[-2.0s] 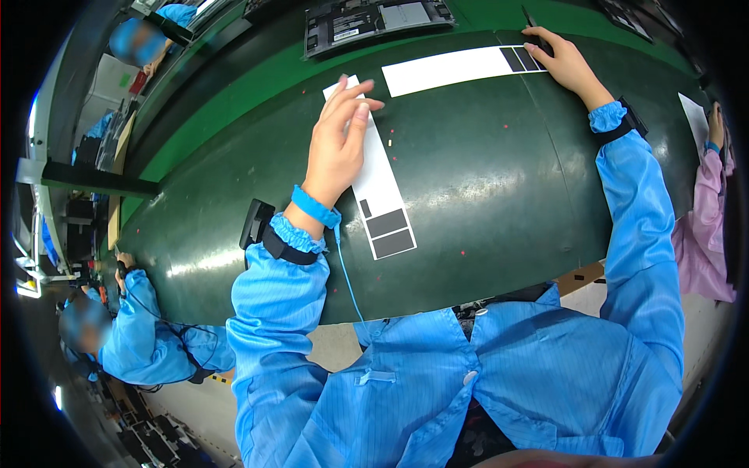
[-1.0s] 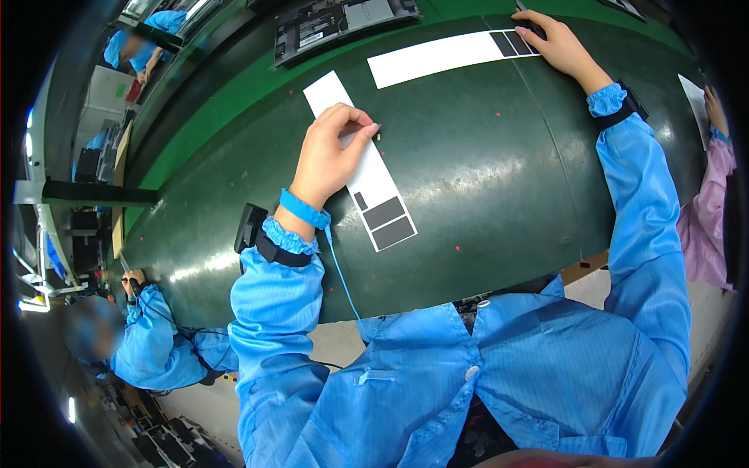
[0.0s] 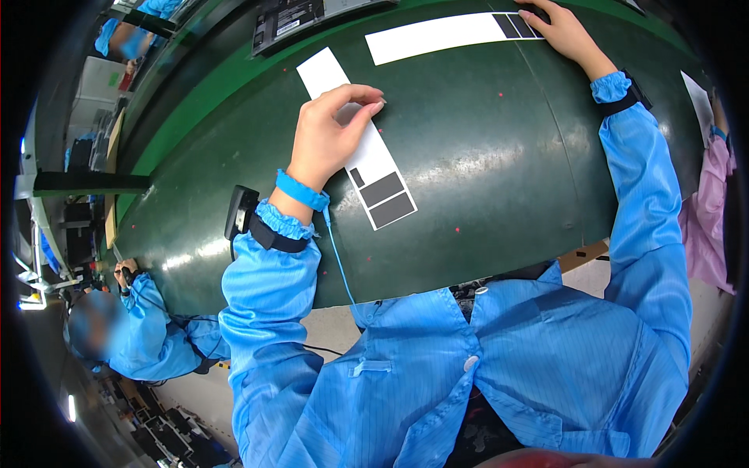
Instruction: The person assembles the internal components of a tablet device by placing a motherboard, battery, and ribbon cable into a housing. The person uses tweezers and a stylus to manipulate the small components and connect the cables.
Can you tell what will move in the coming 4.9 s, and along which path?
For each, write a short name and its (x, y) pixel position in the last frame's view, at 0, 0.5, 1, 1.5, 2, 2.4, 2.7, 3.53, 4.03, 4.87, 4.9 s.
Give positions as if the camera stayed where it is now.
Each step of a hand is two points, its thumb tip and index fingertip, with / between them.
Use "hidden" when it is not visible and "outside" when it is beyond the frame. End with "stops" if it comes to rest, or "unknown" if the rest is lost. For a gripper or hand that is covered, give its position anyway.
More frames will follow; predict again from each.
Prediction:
white backing strip with black tape pieces: (359, 139) (359, 139) (359, 138) (366, 143) (361, 141) (364, 141) (364, 141) (358, 135) (368, 119) (346, 152) (346, 152)
black tweezers: (532, 7) (531, 1) outside outside outside outside outside outside outside (614, 19) (623, 32)
left hand: (373, 103)/(373, 94) (368, 101)/(373, 84) (356, 96)/(344, 72) (366, 105)/(349, 73) (365, 106)/(352, 73) (369, 104)/(354, 70) (363, 108)/(353, 73) (357, 115)/(349, 76) (351, 129)/(346, 84) (369, 130)/(360, 90) (368, 129)/(358, 89)

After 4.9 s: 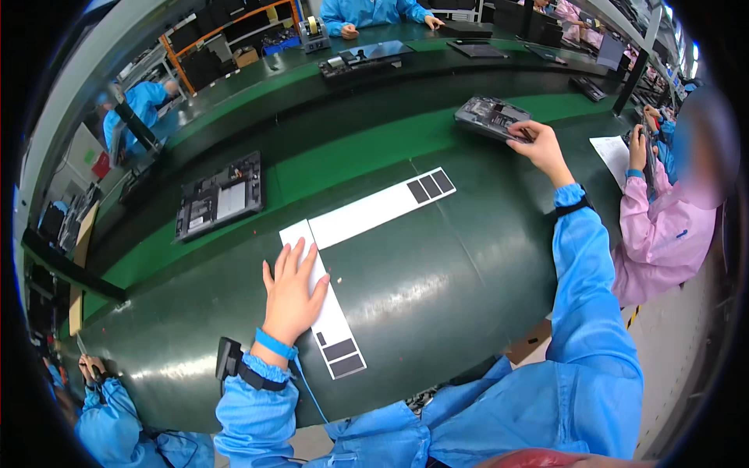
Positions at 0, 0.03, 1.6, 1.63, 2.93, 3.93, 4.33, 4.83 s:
white backing strip with black tape pieces: (382, 207) (382, 207) (382, 207) (381, 207) (408, 184) (389, 206) (389, 202) (385, 208)
black tweezers: (521, 133) (529, 143) (499, 233) (502, 234) (490, 179) (465, 151) (380, 176) (384, 183)
open tablet housing with battery and motherboard: (493, 119) (500, 126) (418, 284) stops
left hand: (323, 287)/(314, 253) (322, 285)/(313, 251) (353, 215)/(342, 189) (359, 212)/(346, 186) (376, 168)/(387, 154) (356, 241)/(343, 221) (375, 236)/(357, 212) (378, 238)/(359, 213)
right hand: (507, 136)/(510, 124) (512, 147)/(514, 134) (480, 261)/(488, 227) (483, 259)/(490, 229) (466, 188)/(462, 162) (447, 159)/(451, 144) (366, 175)/(369, 181) (376, 185)/(378, 187)

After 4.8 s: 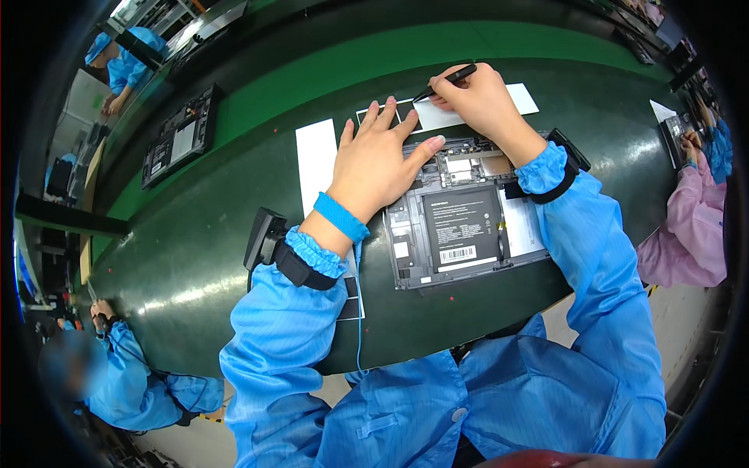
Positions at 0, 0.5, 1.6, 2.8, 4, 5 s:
black tweezers: (446, 82) (446, 81) (536, 134) (536, 137) (545, 120) (374, 211)
right hand: (436, 82)/(437, 87) (436, 82)/(433, 87) (540, 124)/(524, 122) (530, 133)/(518, 127) (542, 112)/(527, 110) (362, 218)/(355, 207)

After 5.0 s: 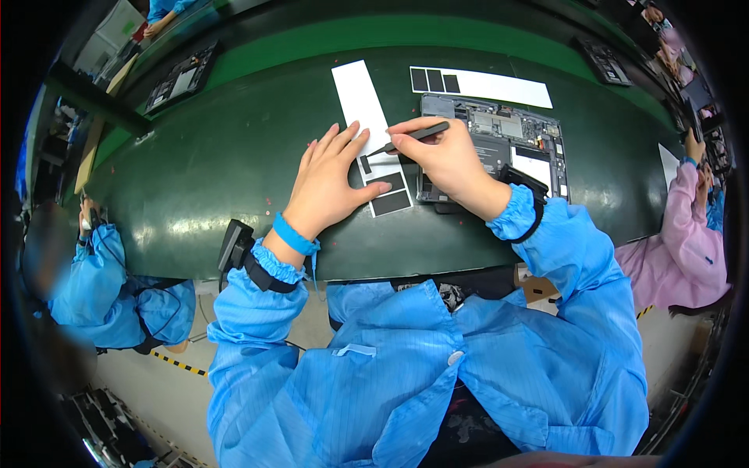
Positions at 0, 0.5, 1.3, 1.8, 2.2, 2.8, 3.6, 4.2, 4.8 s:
black tweezers: (410, 138) (530, 111) (515, 114) (512, 115) (510, 114) (501, 134) (434, 169) stops
small black tape piece: (365, 165) (410, 139) (469, 108) (470, 111) (470, 106) hidden hidden hidden hidden
left hand: (381, 187)/(364, 130) (452, 147)/(456, 129) (455, 164)/(469, 148) (456, 171)/(474, 145) (463, 178)/(480, 138) (386, 192)/(384, 163) (386, 211)/(388, 179) unknown
right hand: (399, 139)/(393, 132) (519, 103)/(508, 102) (509, 109)/(499, 108) (510, 109)/(501, 109) (509, 107)/(500, 105) (492, 124)/(484, 127) (422, 173)/(423, 167) stops

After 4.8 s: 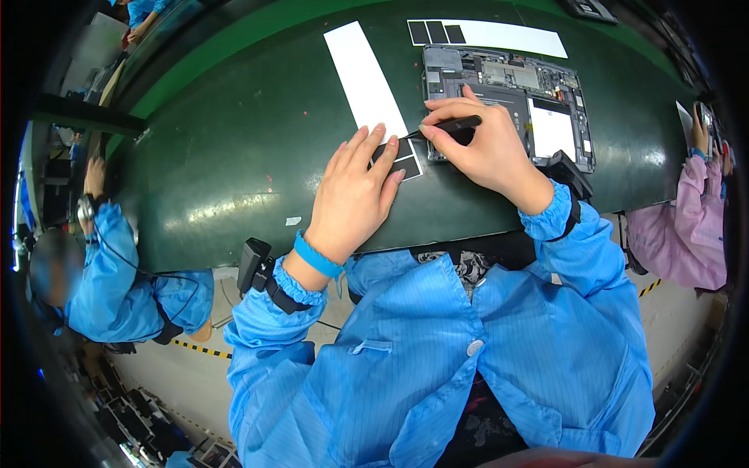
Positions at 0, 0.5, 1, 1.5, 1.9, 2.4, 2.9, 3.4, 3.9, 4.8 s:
black tweezers: (445, 126) (452, 130) (608, 79) (588, 85) (585, 84) (584, 84) (607, 76) (591, 119) (609, 101) (608, 112)
open tablet housing with battery and motherboard: (508, 109) (508, 109) (508, 109) (508, 109) (508, 109) (508, 109) (508, 109) (508, 112) (446, 11) outside
open tablet housing with battery and motherboard: (589, 9) (589, 9) (589, 9) (589, 9) (589, 9) (589, 9) (589, 9) (589, 9) (589, 9) outside
small black tape piece: hidden (404, 151) (559, 73) (549, 92) (545, 91) (546, 84) hidden hidden hidden hidden
right hand: (429, 131)/(430, 124) (435, 134)/(429, 126) (602, 72)/(590, 65) (590, 79)/(574, 76) (583, 79)/(571, 79) (583, 78)/(571, 78) (605, 67)/(592, 64) (580, 135)/(586, 108) (599, 111)/(598, 86) (592, 131)/(599, 116)

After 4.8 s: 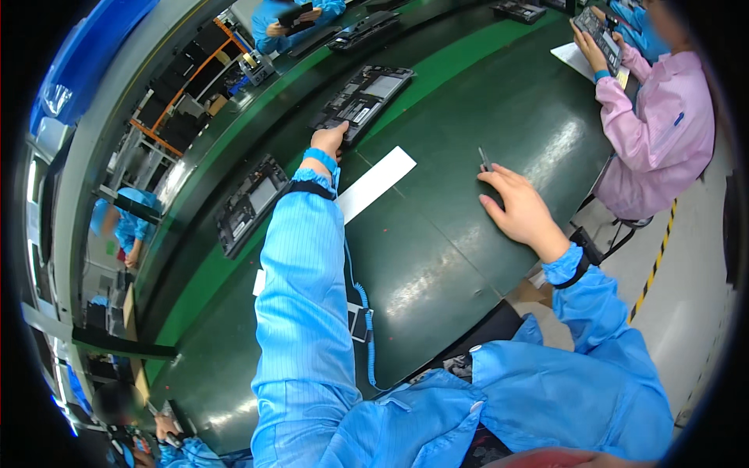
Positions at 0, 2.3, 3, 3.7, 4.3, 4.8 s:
black tweezers: (488, 166) (354, 178) (428, 157) (427, 177) stops
open tablet housing with battery and motherboard: (363, 103) (422, 263) stops
small black tape piece: hidden (338, 214) (394, 202) (397, 209) stops
left hand: (347, 124)/(336, 134) (352, 233)/(341, 214) (333, 221)/(333, 215) (393, 214)/(387, 226) stops
right hand: (486, 198)/(484, 178) (345, 184)/(349, 182) (414, 152)/(414, 154) (424, 173)/(419, 173) (420, 180)/(417, 180) (416, 181)/(415, 182)

